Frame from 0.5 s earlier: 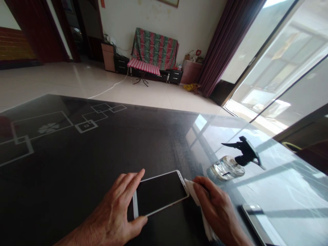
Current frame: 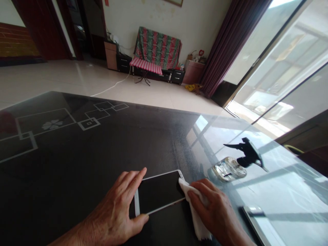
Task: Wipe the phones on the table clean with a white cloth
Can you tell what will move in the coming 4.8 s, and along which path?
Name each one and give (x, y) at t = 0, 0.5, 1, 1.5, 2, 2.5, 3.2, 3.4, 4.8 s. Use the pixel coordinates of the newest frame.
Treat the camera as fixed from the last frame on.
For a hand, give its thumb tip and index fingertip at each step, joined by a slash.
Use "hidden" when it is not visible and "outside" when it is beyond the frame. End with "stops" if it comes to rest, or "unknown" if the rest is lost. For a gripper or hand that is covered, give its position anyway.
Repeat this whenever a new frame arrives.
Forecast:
white cloth: (198, 213) (205, 210) (196, 215) (211, 219) (197, 218) (193, 223) (195, 211) (192, 211) (188, 209)
left hand: (139, 207)/(148, 169) (139, 207)/(147, 169) (139, 207)/(147, 169) (139, 207)/(148, 169) (139, 207)/(147, 170) (139, 206)/(146, 169) (142, 217)/(146, 171) (141, 214)/(149, 172) (141, 211)/(149, 171)
right hand: (191, 191)/(187, 190) (201, 186)/(198, 184) (189, 188)/(188, 195) (201, 191)/(198, 196) (190, 190)/(188, 195) (189, 197)/(189, 205) (194, 186)/(189, 181) (193, 185)/(185, 179) (190, 186)/(182, 179)

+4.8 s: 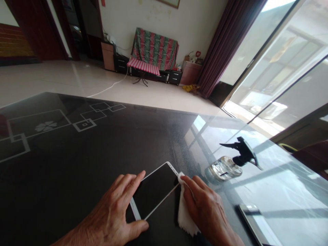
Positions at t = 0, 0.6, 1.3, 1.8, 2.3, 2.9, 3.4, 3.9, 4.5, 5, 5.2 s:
white cloth: (186, 208) (184, 197) (185, 190) (188, 186) (182, 191) (184, 181) (180, 190) (200, 205) (175, 182) (170, 183) (170, 178)
left hand: (138, 212)/(146, 171) (136, 208)/(145, 170) stops
right hand: (187, 185)/(179, 178) (182, 176)/(176, 174) (184, 171)/(180, 172) (190, 167)/(188, 163) (176, 167)/(176, 173) (182, 164)/(182, 163) (181, 174)/(178, 174) (198, 185)/(198, 184) (176, 169)/(172, 167) (173, 179)/(164, 178) (173, 172)/(167, 170)

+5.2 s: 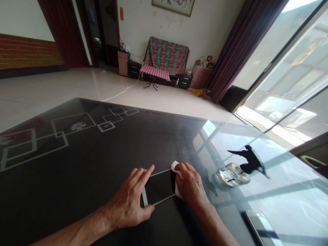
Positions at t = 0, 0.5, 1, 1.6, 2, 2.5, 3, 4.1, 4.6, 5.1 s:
white cloth: (177, 179) (153, 185) (172, 180) (159, 184) (158, 186) (195, 176) (190, 193) (190, 187) (189, 190) (202, 202)
left hand: (146, 201)/(156, 167) (145, 199)/(147, 163) (144, 203)/(146, 164) (142, 206)/(145, 163) (140, 203)/(143, 163) (140, 202)/(144, 164) (140, 202)/(145, 164) (140, 202)/(144, 164) (140, 201)/(145, 164) (138, 196)/(144, 164)
right hand: (181, 173)/(175, 171) (155, 186)/(148, 187) (174, 177)/(167, 174) (164, 190)/(153, 182) (162, 190)/(152, 186) (197, 169)/(193, 166) (188, 177)/(182, 170) (188, 169)/(187, 164) (189, 176)/(182, 173) (205, 192)/(201, 189)

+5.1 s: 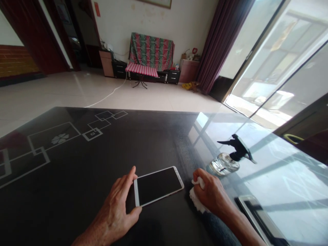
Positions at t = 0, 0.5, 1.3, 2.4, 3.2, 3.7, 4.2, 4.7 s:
white cloth: (197, 196) (203, 201) (185, 198) (190, 199) (194, 189) (199, 181) (192, 177) (192, 170)
right hand: (200, 186)/(196, 183) (199, 186)/(197, 186) (187, 186)/(180, 181) (188, 184)/(183, 186) (192, 170)/(190, 169) (205, 173)/(198, 161) (197, 170)/(192, 170) (196, 168)/(192, 164)

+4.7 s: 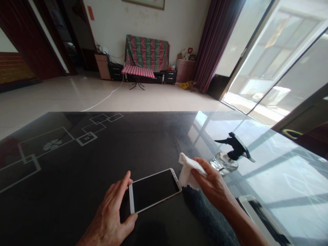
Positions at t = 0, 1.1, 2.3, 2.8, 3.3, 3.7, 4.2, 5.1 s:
white cloth: (190, 172) (188, 175) (163, 193) (155, 186) (159, 201) (153, 198) (148, 195) (161, 190)
left hand: (128, 207)/(130, 172) (128, 207)/(130, 173) (160, 198)/(165, 189) (143, 178)/(146, 186) (142, 178)/(147, 185) (137, 172)/(148, 172) (134, 168)/(143, 171) (154, 187)/(154, 189)
right hand: (193, 169)/(190, 165) (189, 174)/(188, 163) (171, 186)/(163, 185) (168, 177)/(168, 176) (175, 173)/(169, 171) (182, 172)/(182, 161) (168, 187)/(164, 188) (173, 178)/(167, 163)

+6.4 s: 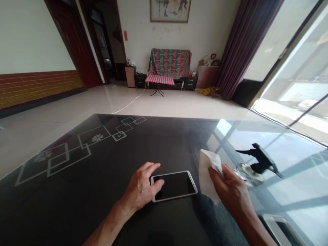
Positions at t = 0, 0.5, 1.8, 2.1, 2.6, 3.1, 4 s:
white cloth: (210, 175) (190, 178) (171, 188) (191, 184) (169, 187) (171, 189) (172, 196)
left hand: (161, 180)/(162, 166) (161, 206)/(159, 175) (155, 208)/(159, 177) (155, 208)/(158, 178) (156, 208)/(159, 177) (154, 207)/(157, 177) (153, 208)/(156, 178)
right hand: (209, 170)/(208, 170) (200, 184)/(190, 172) (168, 188)/(161, 186) (192, 184)/(182, 182) (167, 187)/(160, 183) (173, 190)/(164, 182) (169, 197)/(160, 199)

